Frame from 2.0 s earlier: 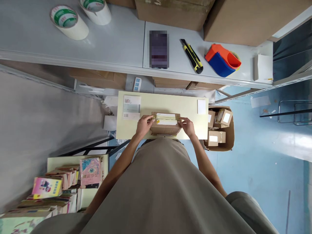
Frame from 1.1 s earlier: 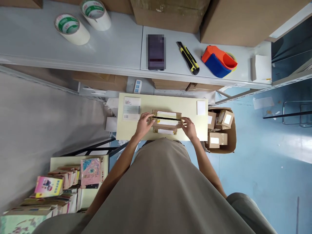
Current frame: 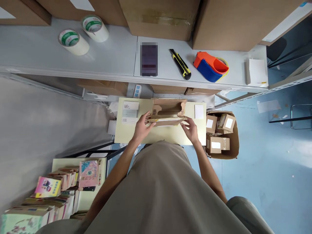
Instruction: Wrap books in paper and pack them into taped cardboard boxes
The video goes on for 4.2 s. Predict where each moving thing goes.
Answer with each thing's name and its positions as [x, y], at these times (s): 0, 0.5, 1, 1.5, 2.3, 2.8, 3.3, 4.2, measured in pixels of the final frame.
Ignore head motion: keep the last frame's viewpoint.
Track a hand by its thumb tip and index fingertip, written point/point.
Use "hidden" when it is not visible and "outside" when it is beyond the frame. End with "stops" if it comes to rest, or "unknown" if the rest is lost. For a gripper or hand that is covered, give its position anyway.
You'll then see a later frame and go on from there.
small cardboard box with white labels: [167, 113] [165, 115] [171, 103] stops
orange and blue tape dispenser: [211, 67] [211, 67] [211, 67] [211, 67] [212, 77] [186, 115] [170, 124] [167, 129]
left hand: [154, 123]/[149, 112] [150, 126]/[148, 116] [142, 119]/[143, 108] [179, 93]/[188, 87] [193, 107]/[192, 102] [183, 127]/[179, 125] [160, 116]/[164, 116] [162, 119]/[161, 120]
right hand: [180, 123]/[182, 118] [176, 127]/[180, 119] [182, 124]/[184, 117] [208, 91]/[207, 82] [205, 88]/[207, 87] [184, 121]/[185, 119] [169, 130]/[174, 127] [166, 136]/[173, 131]

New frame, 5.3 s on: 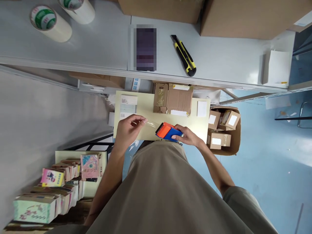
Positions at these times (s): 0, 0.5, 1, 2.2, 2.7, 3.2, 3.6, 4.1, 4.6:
small cardboard box with white labels: [173, 99] [173, 99] [173, 99] [173, 99] [171, 101] [166, 110] [166, 113] [168, 113] [170, 114]
orange and blue tape dispenser: [169, 132] [176, 130] [196, 111] [151, 118] [156, 120] [133, 130] [132, 134] [124, 133] [128, 132]
left hand: [148, 120]/[145, 122] [153, 121]/[152, 123] [171, 110]/[170, 109] [143, 120]/[143, 122] [144, 120]/[144, 123] [119, 133]/[116, 136] [117, 137]/[116, 139] [112, 135]/[113, 136] [114, 133]/[117, 135]
right hand: [170, 138]/[176, 135] [177, 135]/[182, 132] [195, 121]/[197, 111] [188, 95]/[191, 93] [185, 98]/[188, 95] [186, 116]/[188, 111] [182, 121]/[187, 113] [185, 123]/[183, 125] [186, 125]/[184, 127]

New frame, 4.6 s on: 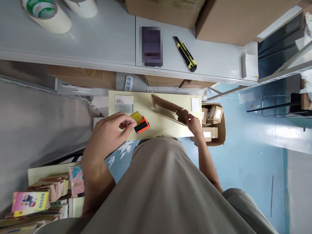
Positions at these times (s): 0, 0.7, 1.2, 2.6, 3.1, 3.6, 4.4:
small cardboard box with white labels: [170, 109] [174, 104] [174, 108] [174, 108] [173, 107] [170, 108] [168, 114]
orange and blue tape dispenser: [140, 124] [155, 123] [167, 125] [219, 62] stops
left hand: [132, 123]/[133, 126] [150, 123]/[151, 127] [163, 123]/[163, 127] [198, 75]/[198, 69] [166, 104]/[163, 98] [167, 116]/[163, 110] [148, 112]/[150, 105]
right hand: [186, 117]/[185, 119] [187, 111]/[191, 109] [174, 129]/[174, 118] [221, 69]/[219, 55] [195, 107]/[193, 109] [181, 112]/[183, 117] [183, 121]/[180, 116]

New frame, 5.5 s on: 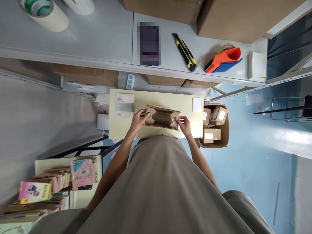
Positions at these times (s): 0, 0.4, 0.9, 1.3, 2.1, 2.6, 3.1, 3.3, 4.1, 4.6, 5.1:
small cardboard box with white labels: [162, 118] [164, 114] [165, 110] [166, 115] [164, 115] [164, 119] stops
left hand: [151, 113]/[148, 110] [147, 116]/[146, 107] [155, 118]/[150, 106] [152, 114]/[150, 109] [144, 119]/[145, 113] [151, 116]/[147, 114] [151, 117]/[151, 114] [150, 118]/[147, 109] [148, 117]/[150, 109] [146, 124]/[145, 107] [150, 119]/[148, 116]
right hand: [176, 117]/[178, 119] [178, 121]/[179, 115] [176, 120]/[181, 110] [179, 112]/[179, 111] [183, 116]/[179, 116] [181, 115]/[181, 119] [176, 116]/[180, 117] [177, 115]/[180, 116] [180, 118]/[179, 117] [175, 131]/[177, 117] [174, 119]/[177, 113]

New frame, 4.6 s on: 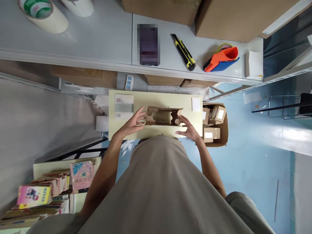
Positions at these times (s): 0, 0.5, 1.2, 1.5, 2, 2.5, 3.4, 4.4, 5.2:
orange and blue tape dispenser: [221, 58] [221, 58] [221, 58] [221, 58] [221, 58] [221, 58] [255, 63] [179, 110] [152, 123]
left hand: [147, 124]/[145, 107] [151, 119]/[149, 116] [150, 116]/[149, 113] [152, 117]/[149, 114] [156, 112]/[154, 109] [201, 88]/[199, 86] [198, 102]/[186, 79] [123, 125]/[107, 124] [128, 115]/[133, 117]
right hand: [175, 130]/[177, 116] [175, 118]/[177, 113] [178, 118]/[175, 115] [177, 118]/[175, 114] [180, 117]/[179, 110] [215, 77]/[222, 58] [243, 75]/[238, 70] [189, 116]/[188, 108] [147, 129]/[163, 121]

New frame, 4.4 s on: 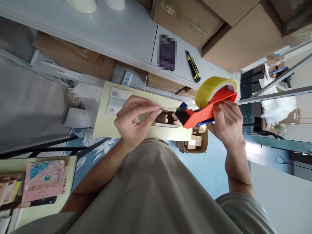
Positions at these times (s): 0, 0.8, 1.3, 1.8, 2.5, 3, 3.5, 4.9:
orange and blue tape dispenser: [207, 106] [165, 118] [172, 120] [169, 119] [152, 116] [160, 114] [178, 122] [196, 126]
left hand: [162, 112]/[160, 106] [141, 109]/[141, 112] [139, 111]/[137, 114] [150, 115]/[149, 115] unknown
right hand: [203, 115]/[203, 108] [162, 123]/[174, 119] [160, 119]/[180, 123] [154, 116]/[171, 119] [146, 114]/[163, 114] [151, 113]/[169, 112] [171, 122]/[185, 122] [192, 126]/[198, 128]

